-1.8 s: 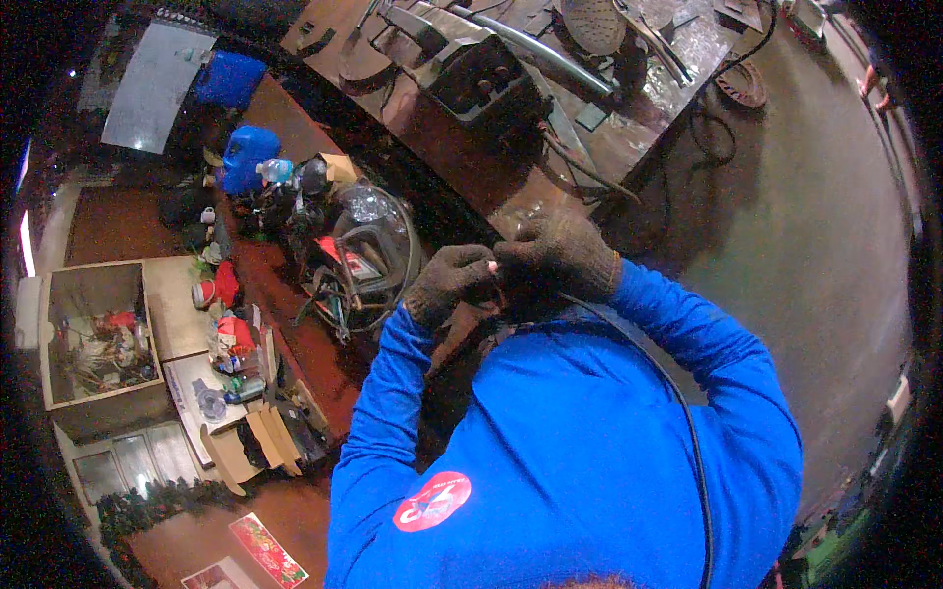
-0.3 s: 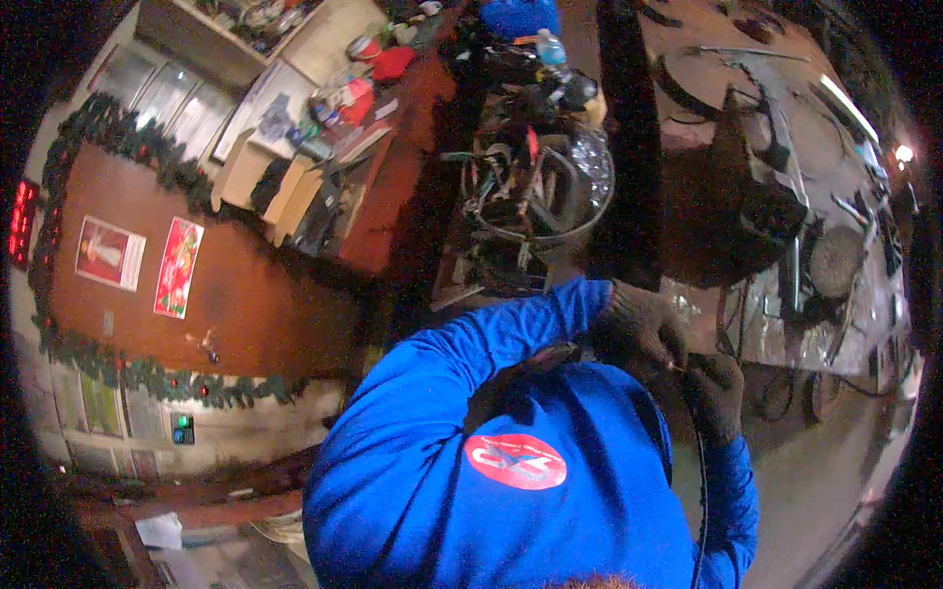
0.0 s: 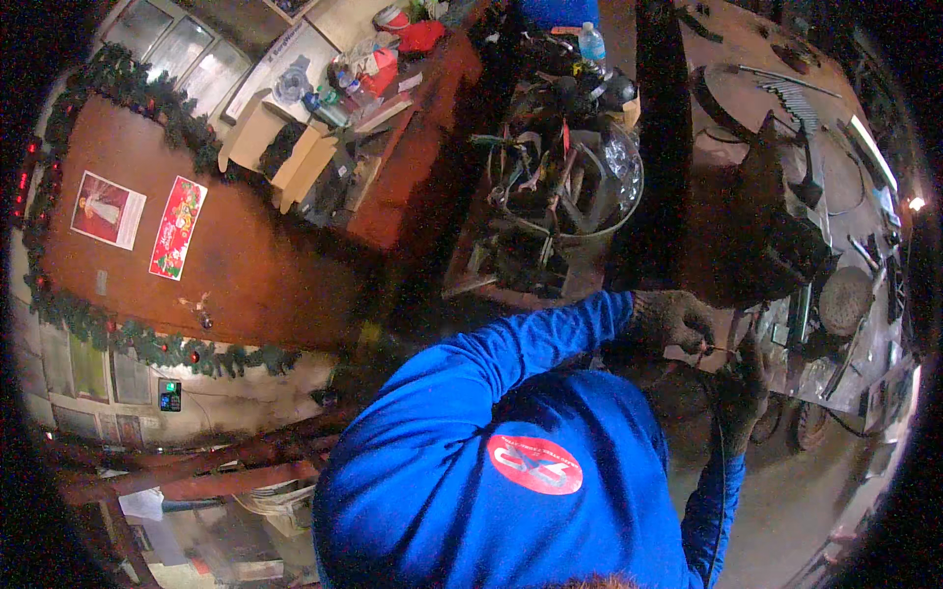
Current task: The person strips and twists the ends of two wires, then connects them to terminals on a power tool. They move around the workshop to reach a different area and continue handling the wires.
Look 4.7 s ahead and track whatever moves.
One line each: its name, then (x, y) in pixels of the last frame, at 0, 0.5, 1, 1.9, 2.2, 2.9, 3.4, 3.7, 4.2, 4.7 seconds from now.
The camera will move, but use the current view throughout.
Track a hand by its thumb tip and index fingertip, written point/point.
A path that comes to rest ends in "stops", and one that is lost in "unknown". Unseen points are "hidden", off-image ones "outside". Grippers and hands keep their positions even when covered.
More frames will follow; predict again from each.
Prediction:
short grey cable with stripped copper ends: (716, 349) (687, 364) (660, 393) (666, 370) (697, 324) (729, 293) (735, 281) (667, 275) (709, 264) (747, 276)
left hand: (698, 350)/(709, 347) (673, 366)/(679, 369) (640, 384)/(651, 387) (660, 367)/(667, 365) (697, 325)/(699, 323) (727, 295)/(733, 289) (738, 273)/(745, 263) (746, 211)/(743, 199) (703, 167)/(702, 158) (744, 183)/(754, 191)
right hand: (718, 363)/(738, 338) (693, 378)/(695, 365) (665, 407)/(669, 402) (670, 379)/(671, 380) (710, 369)/(730, 362) (742, 315)/(749, 315) (688, 307)/(698, 298) (682, 298)/(682, 290) (724, 303)/(731, 300) (759, 308)/(743, 293)

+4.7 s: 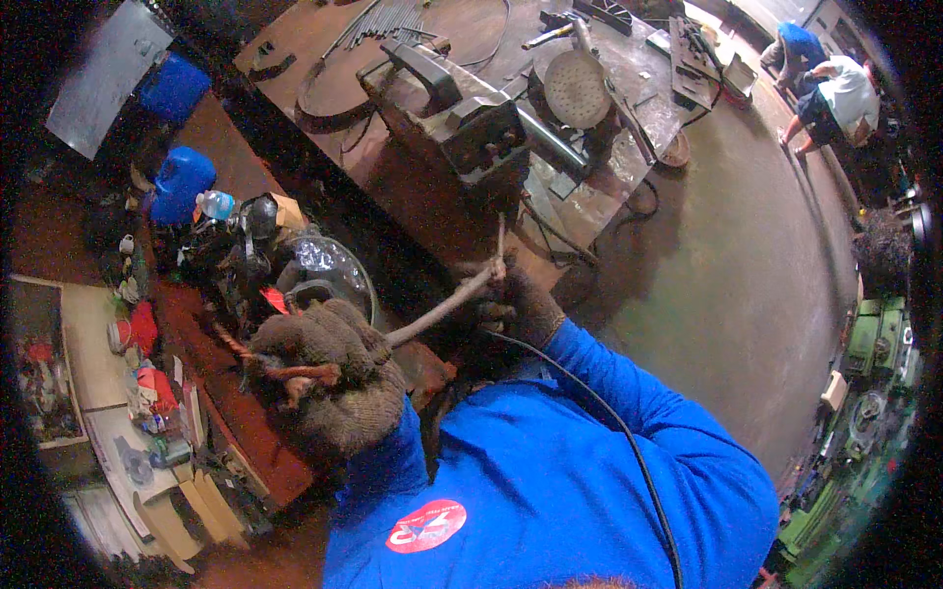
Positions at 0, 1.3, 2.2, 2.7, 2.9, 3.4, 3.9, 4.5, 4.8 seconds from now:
short grey cable with stripped copper ends: (435, 315) (466, 323) (418, 284) (397, 220) (501, 259) (494, 265) (490, 257) hidden hidden
left hand: (280, 374)/(300, 346) (430, 325)/(415, 315) (413, 247)/(418, 216) (398, 234)/(395, 204) (511, 274)/(511, 233) (492, 261)/(494, 245) (489, 259)/(489, 245) (477, 270)/(473, 261) (476, 266)/(471, 257)
right hand: (504, 258)/(476, 269) (531, 251)/(539, 239) (477, 309)/(467, 284) (475, 306)/(466, 285) (490, 285)/(480, 273) (522, 251)/(518, 242) (508, 238)/(507, 217) (502, 246)/(510, 244) (498, 247)/(509, 240)

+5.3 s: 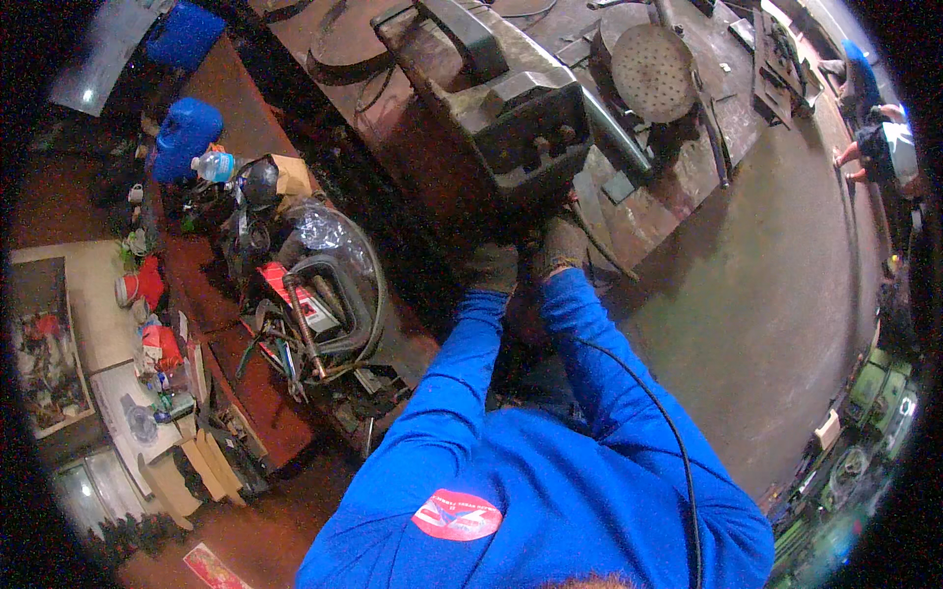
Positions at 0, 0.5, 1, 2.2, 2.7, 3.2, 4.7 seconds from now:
left hand: (507, 256)/(502, 250) (501, 237)/(494, 229) (503, 251)/(498, 246) (489, 252)/(484, 250) (495, 255)/(488, 253) (492, 250)/(484, 248) (498, 243)/(481, 243)
right hand: (530, 240)/(542, 234) (524, 239)/(538, 237) (520, 237)/(539, 234) (520, 237)/(529, 233) (516, 235)/(526, 230) (517, 236)/(523, 230) (516, 218)/(515, 209)

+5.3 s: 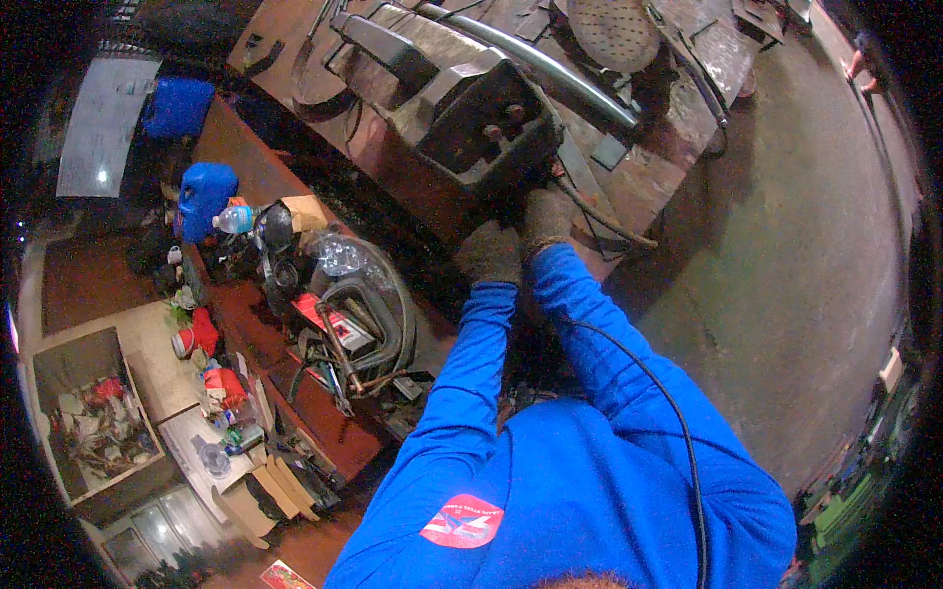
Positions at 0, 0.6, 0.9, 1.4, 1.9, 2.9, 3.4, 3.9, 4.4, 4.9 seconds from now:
left hand: (511, 236)/(501, 238) (508, 234)/(501, 232) (511, 234)/(505, 223) (516, 239)/(510, 228) (518, 241)/(510, 230) (520, 228)/(519, 206) (524, 230)/(521, 214) (528, 232)/(521, 221) (519, 233)/(518, 223) (526, 221)/(525, 198)
right hand: (523, 210)/(532, 204) (529, 213)/(535, 208) (528, 212)/(535, 208) (531, 217)/(533, 206) (530, 218)/(530, 216) (529, 220)/(535, 211) (530, 226)/(533, 217) (533, 218)/(539, 213) (534, 211)/(538, 208) (539, 194)/(538, 179)

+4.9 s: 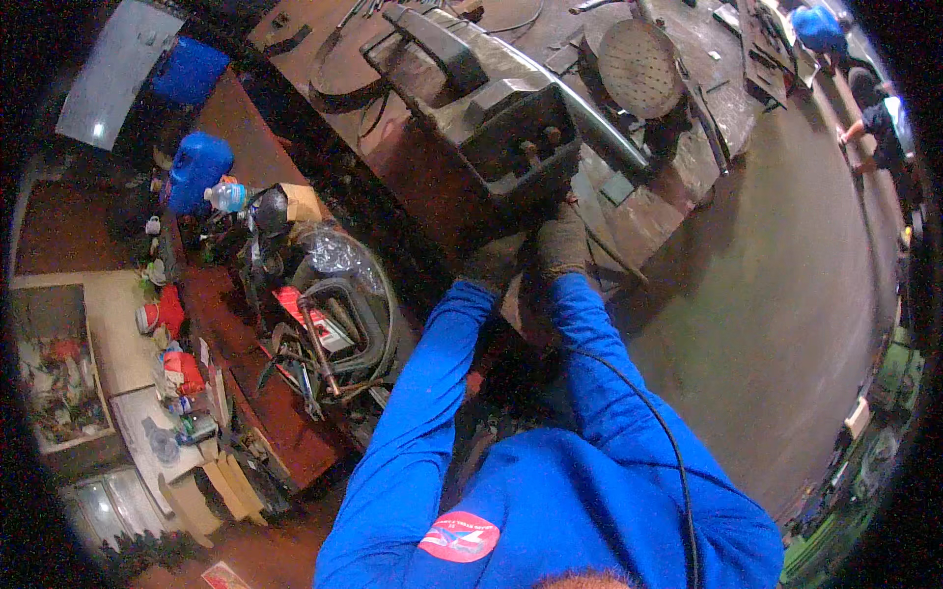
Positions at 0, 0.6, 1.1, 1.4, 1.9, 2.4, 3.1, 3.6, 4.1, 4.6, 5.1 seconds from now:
left hand: (524, 245)/(526, 223) (526, 228)/(525, 205) (525, 230)/(521, 207) (520, 239)/(513, 218) (509, 254)/(493, 238) (509, 251)/(502, 227) (497, 258)/(491, 256) (488, 258)/(481, 263) (494, 261)/(486, 261) (507, 254)/(498, 237) (509, 252)/(507, 232)
right hand: (541, 220)/(541, 206) (541, 204)/(541, 197) (539, 214)/(539, 208) (533, 221)/(533, 216) (525, 231)/(526, 228) (529, 242)/(529, 242) (523, 244)/(527, 227) (517, 243)/(518, 230) (523, 235)/(522, 235) (514, 230)/(519, 218) (534, 243)/(539, 228)

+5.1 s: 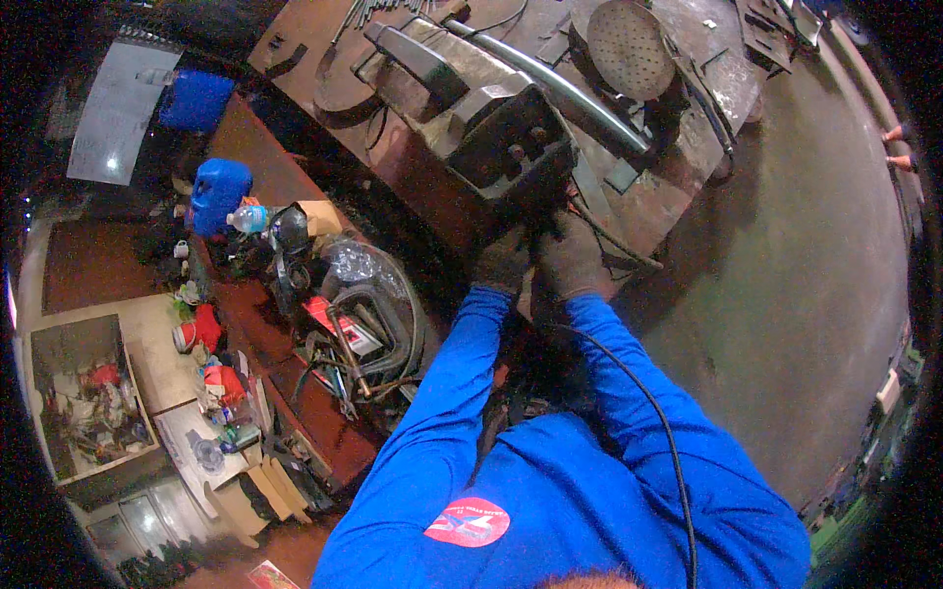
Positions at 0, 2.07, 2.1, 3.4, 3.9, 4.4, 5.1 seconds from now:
short grey cable with stripped copper ends: hidden hidden hidden (630, 381) (768, 451) (834, 497) (817, 532)
left hand: (525, 246)/(522, 227) (511, 274)/(509, 271) (512, 273)/(509, 270) (627, 394)/(630, 371) (762, 463)/(763, 448) (829, 496)/(830, 492) (825, 526)/(822, 526)
right hand: (546, 238)/(551, 223) (534, 247)/(545, 238) (534, 248)/(546, 238) (650, 385)/(652, 365) (798, 532)/(800, 527) (831, 512)/(834, 508) (819, 535)/(815, 539)

